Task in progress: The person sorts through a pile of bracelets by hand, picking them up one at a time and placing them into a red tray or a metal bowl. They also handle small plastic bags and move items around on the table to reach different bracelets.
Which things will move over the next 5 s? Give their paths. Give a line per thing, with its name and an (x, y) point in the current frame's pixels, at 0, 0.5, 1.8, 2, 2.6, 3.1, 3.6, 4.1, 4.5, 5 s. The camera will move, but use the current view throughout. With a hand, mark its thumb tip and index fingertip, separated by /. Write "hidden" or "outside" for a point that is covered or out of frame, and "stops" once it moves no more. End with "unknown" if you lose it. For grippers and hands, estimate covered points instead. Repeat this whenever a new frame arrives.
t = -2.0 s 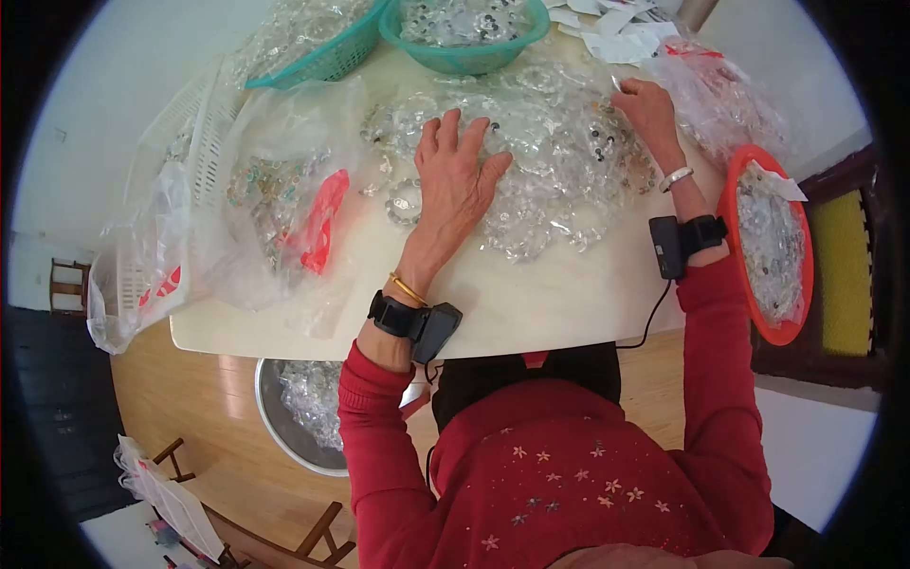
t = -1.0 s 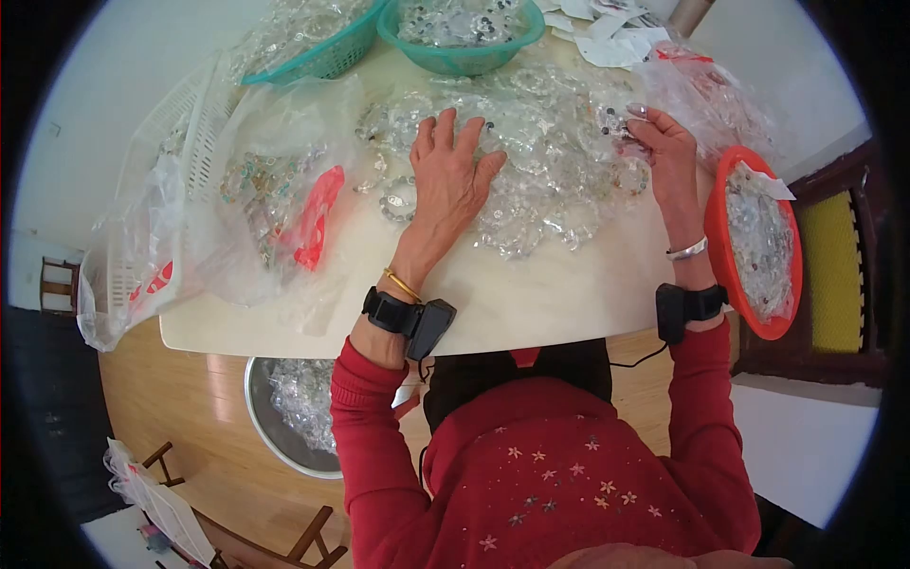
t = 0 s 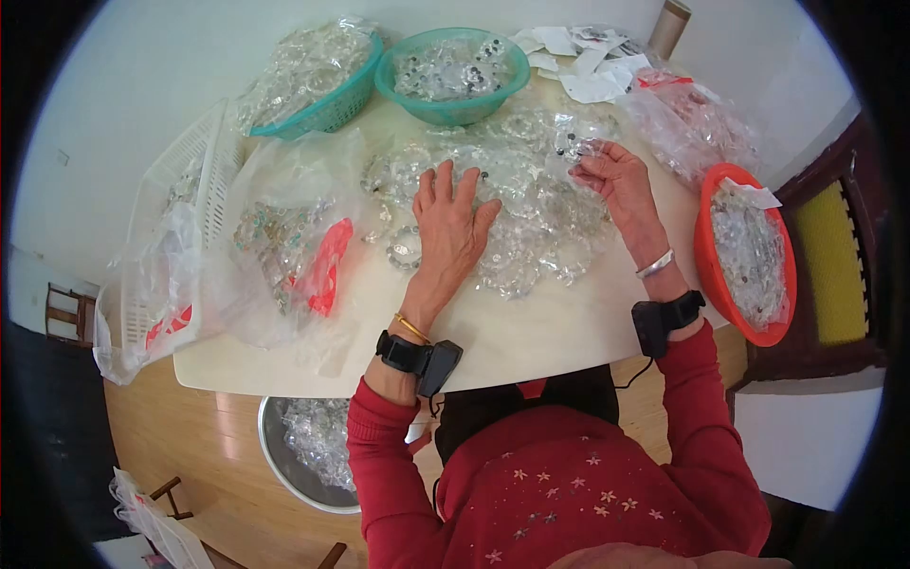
bagged clear bracelet with several black beads: (573, 147) (593, 68) stops
left hand: (493, 207)/(475, 173) (495, 206)/(477, 173) (496, 206)/(478, 174) (496, 207)/(477, 174) (492, 202)/(495, 198) (491, 201)/(495, 207) (493, 200)/(496, 207) (493, 201)/(497, 205) (492, 203)/(496, 209) (485, 201)/(487, 211)
right hand: (588, 155)/(584, 143) (606, 138)/(614, 121) (587, 152)/(589, 140) (604, 135)/(601, 131) (552, 155)/(542, 158) (569, 122)/(586, 117) (556, 105)/(560, 109) (511, 98)/(520, 86) (527, 109)/(530, 107) (548, 139)/(549, 138)

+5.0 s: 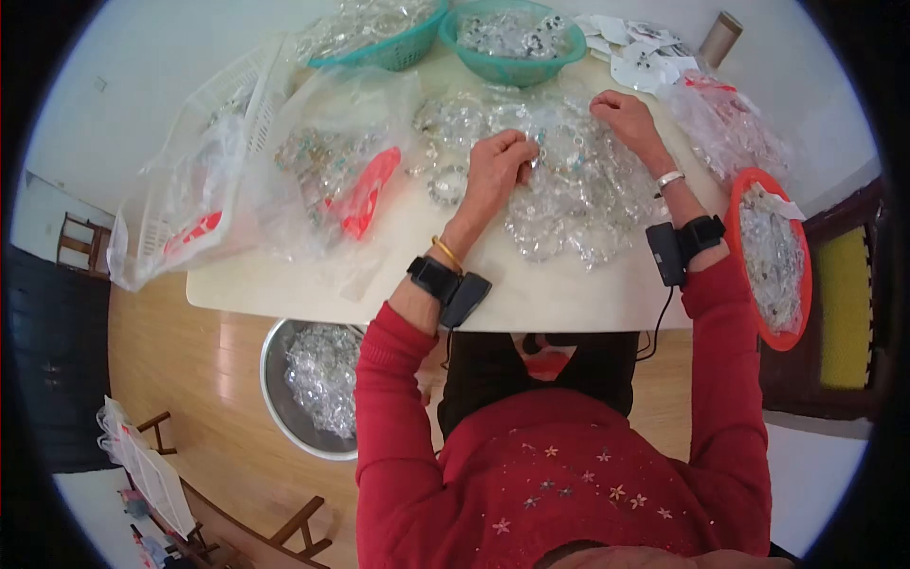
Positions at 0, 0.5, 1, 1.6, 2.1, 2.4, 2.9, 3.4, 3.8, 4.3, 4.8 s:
bagged bracelet with turquoise and amber beads: (560, 151) (545, 141) (542, 145) (534, 138) stops
left hand: (533, 148)/(534, 158) (522, 139)/(527, 141) (523, 140)/(520, 151) (516, 138)/(510, 155) (517, 137)/(510, 154) (516, 139)/(508, 155) (509, 129)/(518, 140) (499, 123)/(512, 137) (501, 125)/(512, 136) (506, 133)/(505, 147) (508, 135)/(507, 150)
right hand: (597, 109)/(597, 109) (560, 126)/(555, 131) (549, 132)/(536, 128) (552, 126)/(542, 122) (550, 130)/(543, 126) (552, 131)/(548, 124) (552, 123)/(541, 123) (551, 123)/(540, 122) (556, 124)/(545, 121) (551, 124)/(541, 123) (557, 123)/(549, 121)

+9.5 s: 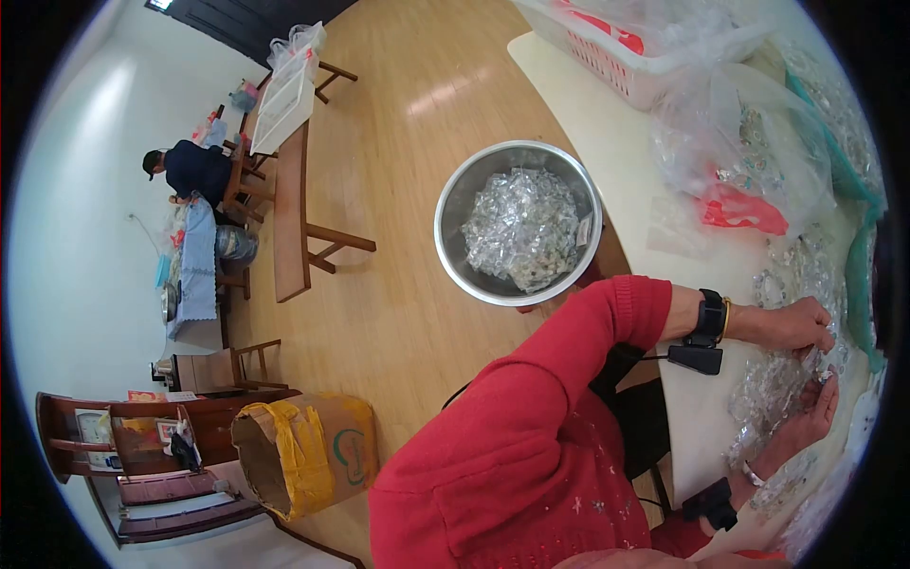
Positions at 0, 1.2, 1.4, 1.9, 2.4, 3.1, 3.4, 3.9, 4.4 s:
bagged bracelet with turquoise and amber beads: (825, 361) (825, 361) (825, 362) (825, 362) (824, 362) (830, 363) (835, 373) (837, 368) (845, 346)
right hand: (831, 381)/(829, 369) (832, 382)/(831, 368) (833, 382)/(831, 368) (832, 381)/(830, 368) (831, 384)/(830, 370) (836, 388)/(829, 378) (835, 389)/(830, 383) (834, 389)/(827, 389) (844, 403)/(834, 388)

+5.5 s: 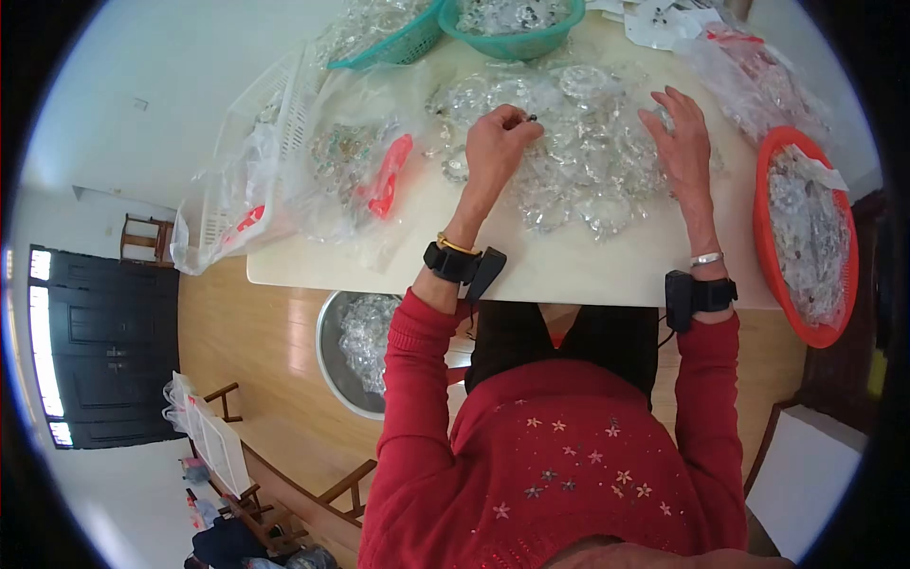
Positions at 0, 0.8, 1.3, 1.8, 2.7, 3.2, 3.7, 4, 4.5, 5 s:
bagged clear bracelet with one dark bead: (540, 128) (578, 80) (600, 76) (583, 92) (594, 92) (477, 78) (353, 68) (542, 78) (631, 78) (299, 51)
bagged clear bracelet with dark accents: hidden hidden hidden hidden hidden (635, 93) (645, 92) (655, 86) (646, 72) hidden
left hand: (533, 129)/(526, 127) (545, 89)/(550, 92) (568, 112)/(572, 111) (561, 109)/(561, 106) (570, 110)/(566, 112) (457, 91)/(458, 94) (350, 93)/(350, 85) (510, 88)/(517, 74) (642, 85)/(636, 88) (307, 62)/(314, 60)
right hand: (655, 106)/(664, 92) (607, 95)/(600, 88) (640, 85)/(631, 79) (628, 91)/(617, 89) (628, 91)/(628, 85) (636, 101)/(642, 75) (642, 92)/(646, 78) (677, 79)/(661, 72) (667, 67)/(641, 59) (664, 73)/(638, 72)

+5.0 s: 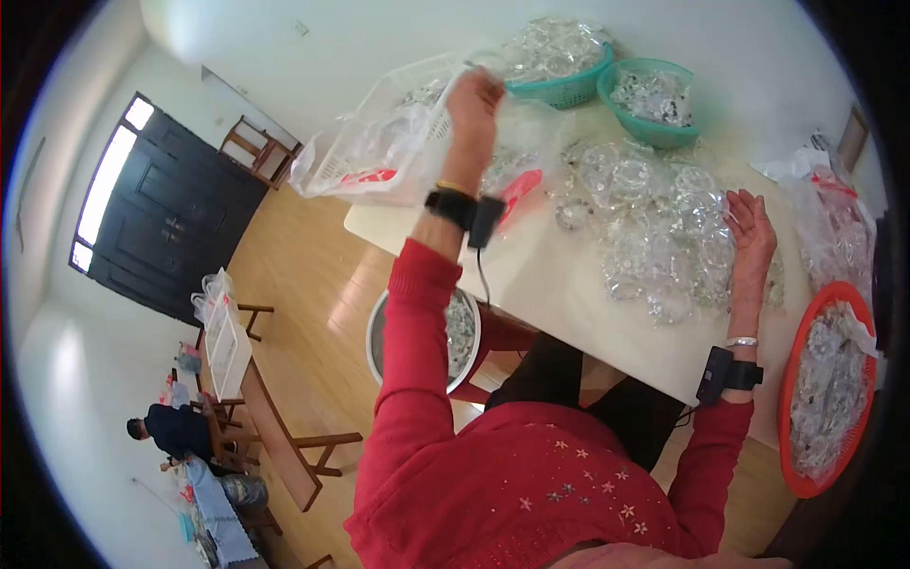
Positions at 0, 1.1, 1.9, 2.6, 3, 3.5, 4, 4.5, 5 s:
bagged clear bead bracelet: hidden hidden hidden (645, 162) (677, 159) (711, 198) (712, 204) (650, 93) hidden
left hand: (488, 75)/(493, 77) (587, 149)/(577, 135) (718, 233)/(723, 210) (629, 155)/(637, 148) (648, 179)/(665, 169) (688, 190)/(697, 185) (697, 212)/(701, 217) (627, 105)/(631, 111) (667, 203)/(664, 176)
right hand: (759, 201)/(740, 193) (748, 203)/(737, 200) (760, 205)/(751, 198) (752, 212)/(754, 202) (745, 203)/(743, 196) (733, 205)/(725, 201) (737, 203)/(725, 209) (751, 195)/(737, 207) (745, 196)/(733, 208)

